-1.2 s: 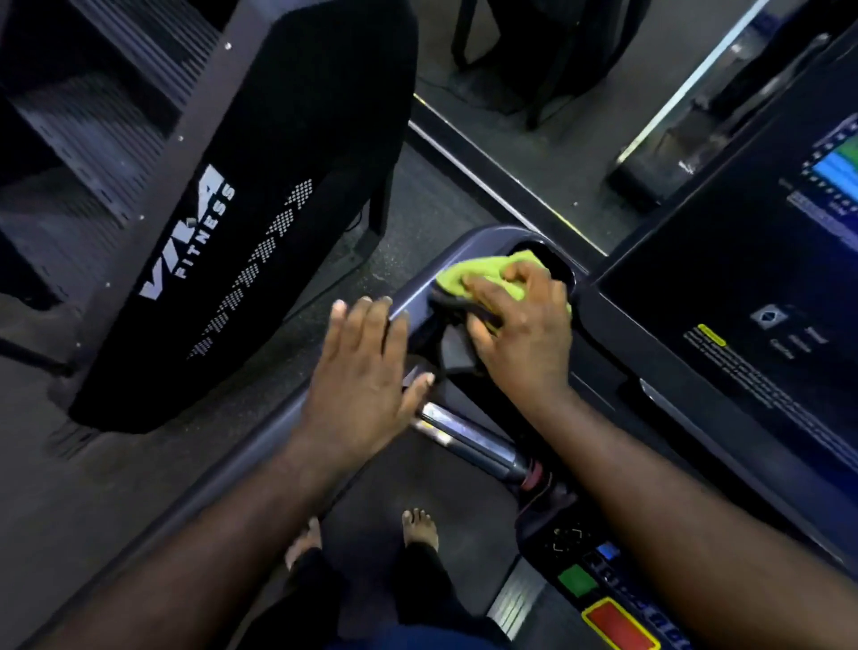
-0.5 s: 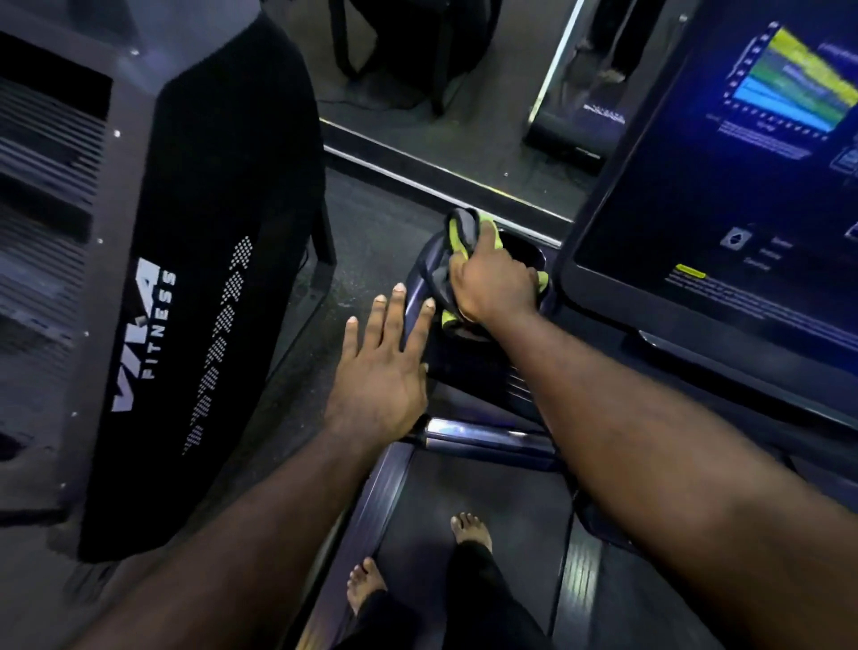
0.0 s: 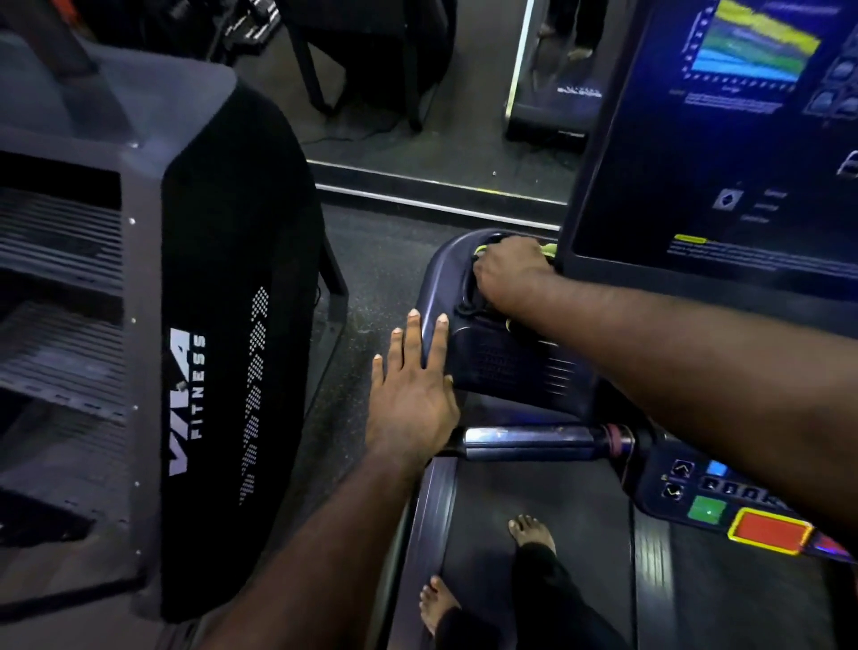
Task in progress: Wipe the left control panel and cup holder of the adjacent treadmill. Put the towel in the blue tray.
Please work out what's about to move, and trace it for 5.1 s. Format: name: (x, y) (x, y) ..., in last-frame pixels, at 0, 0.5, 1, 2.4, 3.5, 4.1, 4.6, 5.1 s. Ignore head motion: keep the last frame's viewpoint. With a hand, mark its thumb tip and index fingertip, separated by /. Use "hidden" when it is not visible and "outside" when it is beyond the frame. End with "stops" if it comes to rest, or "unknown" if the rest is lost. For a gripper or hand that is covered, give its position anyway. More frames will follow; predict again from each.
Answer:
yellow-green and gray towel: (483, 281) (491, 300) (487, 325) hidden hidden hidden hidden hidden
right hand: (487, 267)/(487, 261) (469, 274)/(484, 256) (504, 354)/(489, 306) unknown

